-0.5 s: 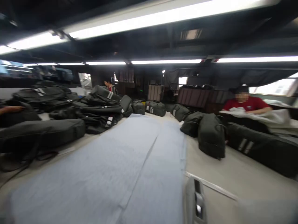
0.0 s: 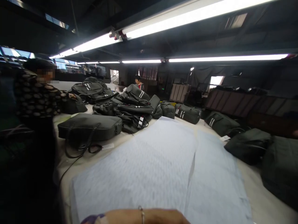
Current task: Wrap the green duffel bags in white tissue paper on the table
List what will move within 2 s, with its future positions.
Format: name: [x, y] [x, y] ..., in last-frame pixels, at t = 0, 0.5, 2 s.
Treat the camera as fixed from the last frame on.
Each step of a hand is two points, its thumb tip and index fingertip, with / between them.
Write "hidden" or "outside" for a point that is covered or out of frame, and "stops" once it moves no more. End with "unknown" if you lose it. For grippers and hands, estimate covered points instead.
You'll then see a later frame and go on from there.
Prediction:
white tissue paper sheet: [156, 168] [154, 181] [171, 156]
left hand: [174, 217]/[176, 208] [109, 181]/[119, 169] [176, 181]/[181, 173]

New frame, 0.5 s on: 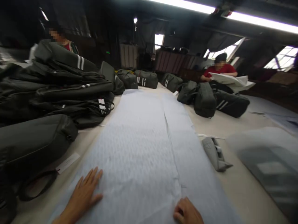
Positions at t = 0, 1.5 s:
white tissue paper sheet: [142, 152] [146, 125]
left hand: [98, 194]/[103, 174] [159, 142]/[161, 134]
right hand: [179, 220]/[179, 218] [178, 140]/[180, 139]

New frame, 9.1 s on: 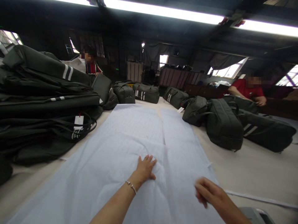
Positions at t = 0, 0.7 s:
white tissue paper sheet: [142, 159] [140, 151]
right hand: [186, 172]/[187, 182] [160, 151]/[164, 152]

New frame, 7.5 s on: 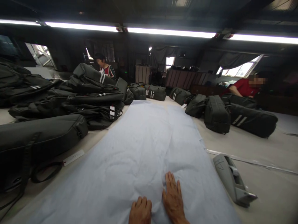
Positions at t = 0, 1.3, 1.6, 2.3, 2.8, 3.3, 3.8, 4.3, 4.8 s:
white tissue paper sheet: [147, 156] [157, 158] [157, 158] [151, 163] [150, 157] [151, 154] [147, 149] [150, 160] [150, 160]
right hand: [165, 188]/[166, 175] [247, 185]/[243, 186] [248, 186]/[245, 188] unknown

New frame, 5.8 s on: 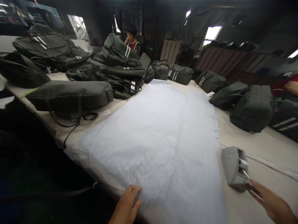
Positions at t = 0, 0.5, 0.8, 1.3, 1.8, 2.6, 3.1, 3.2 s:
left hand: [137, 198]/[141, 186] [141, 198]/[148, 181] [141, 199]/[150, 179] [141, 197]/[151, 179] [141, 196]/[151, 178] [153, 169]/[157, 158] [163, 148]/[160, 135] [163, 147]/[160, 134]
right hand: [256, 180]/[249, 180] [253, 170]/[249, 173] [248, 182]/[249, 188] [171, 170]/[171, 168] [165, 162]/[171, 165] [172, 135]/[176, 130] [171, 118]/[175, 114] [172, 118]/[176, 114]

